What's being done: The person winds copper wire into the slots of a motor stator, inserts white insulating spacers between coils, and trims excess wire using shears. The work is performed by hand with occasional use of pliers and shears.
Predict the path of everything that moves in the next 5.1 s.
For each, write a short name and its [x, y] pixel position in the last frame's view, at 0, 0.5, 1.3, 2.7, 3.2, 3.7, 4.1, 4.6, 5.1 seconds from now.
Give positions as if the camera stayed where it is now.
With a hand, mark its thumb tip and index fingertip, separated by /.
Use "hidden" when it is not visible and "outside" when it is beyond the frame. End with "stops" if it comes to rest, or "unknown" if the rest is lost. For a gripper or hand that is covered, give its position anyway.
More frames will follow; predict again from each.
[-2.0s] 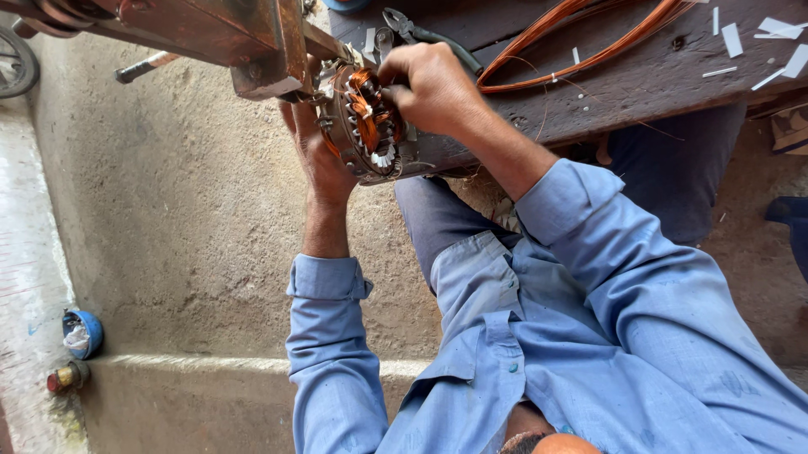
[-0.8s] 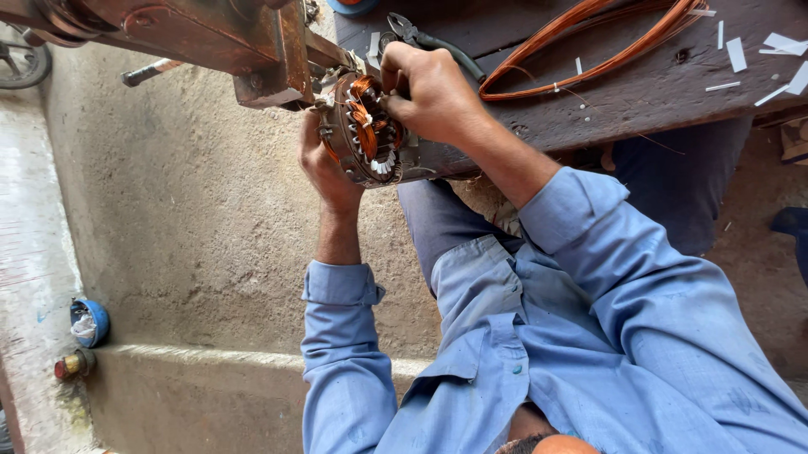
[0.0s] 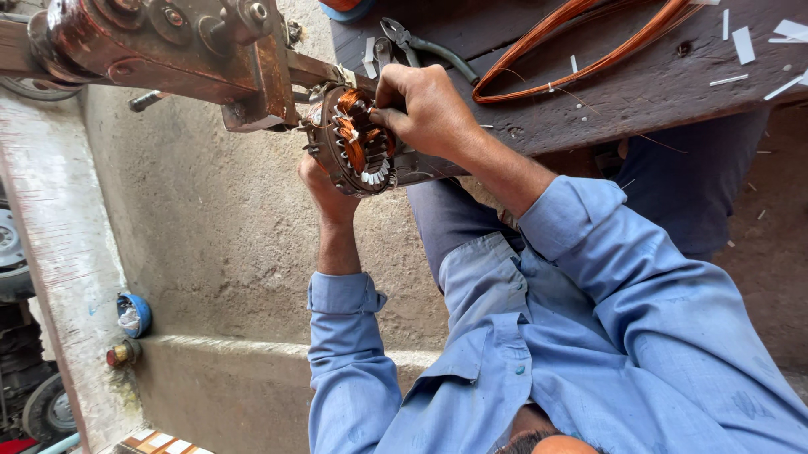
left hand: [367, 151]/[351, 139] [365, 147]/[348, 143] [322, 130]/[339, 132] [355, 135]/[343, 127] [356, 147]/[340, 132] [359, 148]/[338, 138] [371, 153]/[352, 138] [371, 137]/[339, 112] [347, 145]/[326, 125]
right hand: [374, 116]/[384, 105] [375, 118]/[385, 107] [377, 110]/[383, 104] [379, 109]/[373, 103] [368, 142]/[367, 127] [365, 135]/[370, 123] [374, 141]/[363, 135] [380, 157]/[373, 149] [372, 135]/[376, 107]

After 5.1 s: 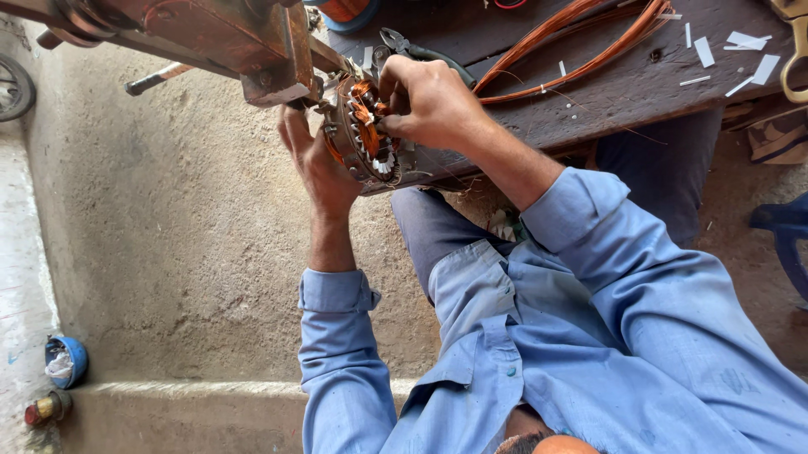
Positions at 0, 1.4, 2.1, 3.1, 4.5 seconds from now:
left hand: [355, 135]/[337, 113] [364, 141]/[348, 122] [378, 130]/[356, 102] [375, 124]/[352, 95] [367, 131]/[345, 130]
right hand: [385, 122]/[390, 94] [386, 123]/[389, 108] [386, 112]/[382, 104] [384, 107]/[384, 104] [383, 105]/[385, 100]

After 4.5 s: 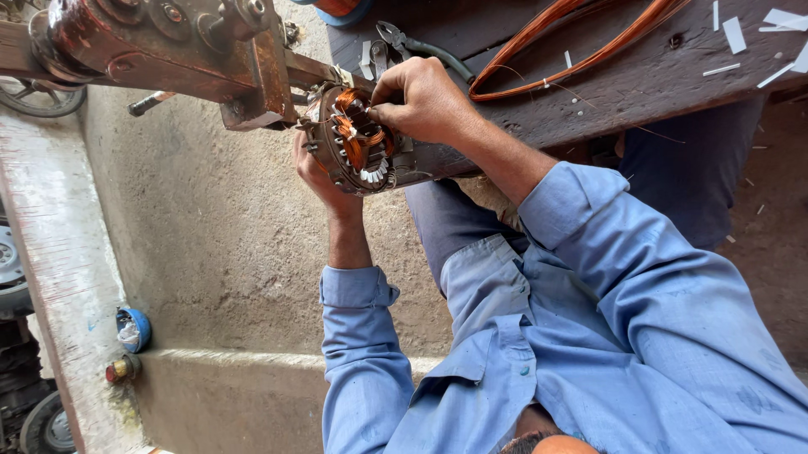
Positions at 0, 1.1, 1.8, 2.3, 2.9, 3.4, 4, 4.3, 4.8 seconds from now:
left hand: [360, 137]/[340, 137] [360, 147]/[358, 142] [360, 143]/[347, 129] [371, 141]/[357, 131] [366, 138]/[350, 121] [365, 136]/[344, 108] [371, 146]/[355, 122] [359, 143]/[344, 125] [334, 135]/[342, 135]
right hand: [374, 111]/[376, 105] [378, 108]/[379, 105] [369, 135]/[373, 122] [375, 121]/[369, 115] [377, 117]/[369, 109] [378, 117]/[375, 109] [374, 114]/[378, 111] [375, 111]/[383, 112] [373, 117]/[377, 103]

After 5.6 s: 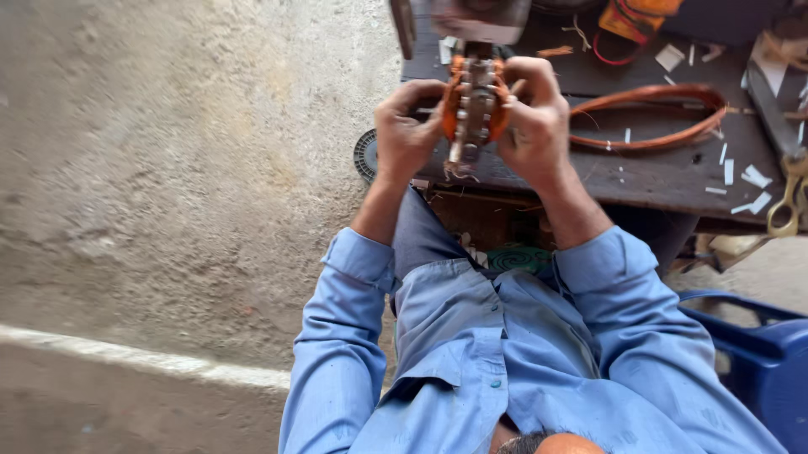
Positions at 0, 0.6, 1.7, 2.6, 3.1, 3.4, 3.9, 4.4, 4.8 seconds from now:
left hand: [447, 103]/[446, 91] [442, 93]/[440, 94] [439, 85]/[437, 97] [453, 79]/[454, 85] [460, 84]/[456, 84] [450, 91]/[443, 87] [411, 83]/[420, 72] [407, 87]/[421, 87] [391, 85]/[406, 83]
right hand: [494, 111]/[491, 100] [479, 102]/[488, 79] [449, 105]/[442, 87] [463, 111]/[460, 90] [486, 102]/[492, 101] [490, 103]/[492, 90] [494, 107]/[502, 92] [490, 105]/[498, 92] [487, 98]/[490, 96]

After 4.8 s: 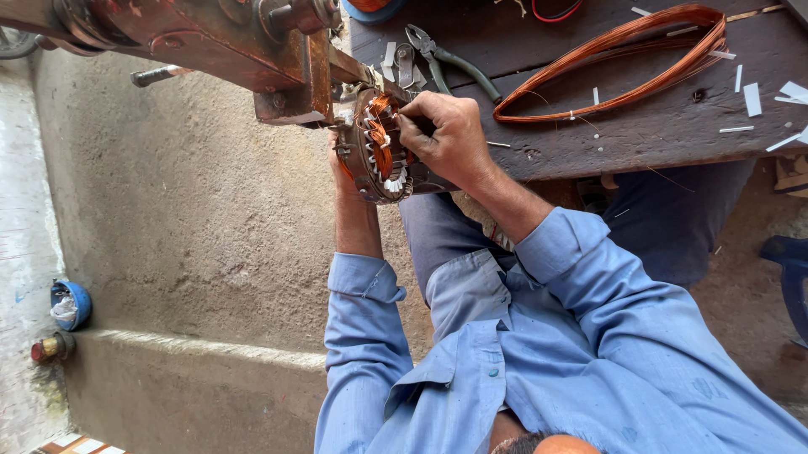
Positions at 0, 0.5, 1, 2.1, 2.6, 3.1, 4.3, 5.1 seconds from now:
large brass-handled shears: [799, 9] [799, 9] outside outside outside [786, 188] [748, 176] [751, 175]
small white insulating paper piece: hidden hidden hidden hidden outside outside [784, 92] [786, 99]
left hand: [345, 120]/[360, 111] [346, 102]/[354, 98] [439, 253]/[440, 235] outside outside outside [780, 102]/[790, 73] [783, 107]/[793, 75]
right hand: [400, 121]/[405, 116] [419, 137]/[428, 116] outside outside outside [746, 244]/[764, 244] [700, 234]/[709, 243] [693, 232]/[706, 255]

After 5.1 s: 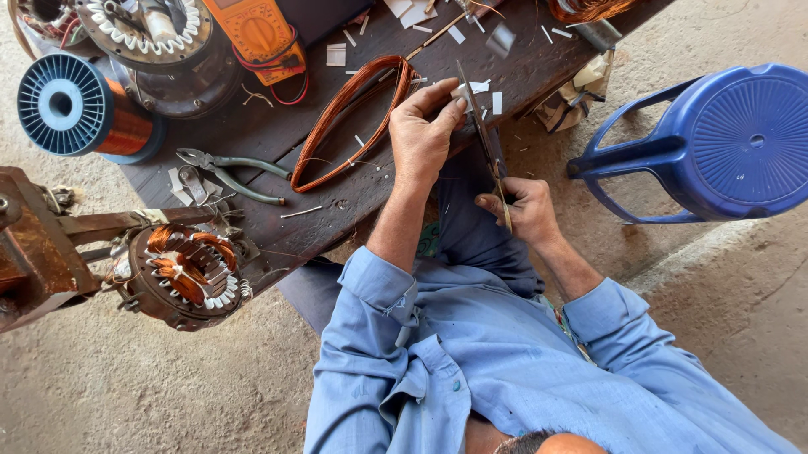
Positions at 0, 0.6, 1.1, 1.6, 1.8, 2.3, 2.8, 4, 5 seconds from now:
large brass-handled shears: [487, 146] [490, 148] [491, 145] [491, 146] [490, 146] [489, 147] [494, 146] [494, 147] [431, 63]
small white insulating paper piece: [461, 96] [454, 99] [463, 97] [467, 98] [466, 97] [462, 96] [463, 87] [466, 96] [393, 248]
left hand: [462, 102]/[455, 81] [449, 94]/[455, 80] [465, 105]/[464, 85] [466, 99]/[464, 87] [466, 100]/[464, 88] [465, 101]/[464, 84] [462, 84]/[461, 73] [461, 96]/[464, 85] [389, 254]/[381, 241]
right hand: [477, 202]/[498, 211] [493, 207]/[497, 204] [489, 209]/[491, 206] [490, 207]/[493, 206] [486, 205]/[494, 206] [487, 203]/[494, 207] [491, 201]/[495, 199] [489, 207]/[502, 207] [443, 180]/[441, 167]

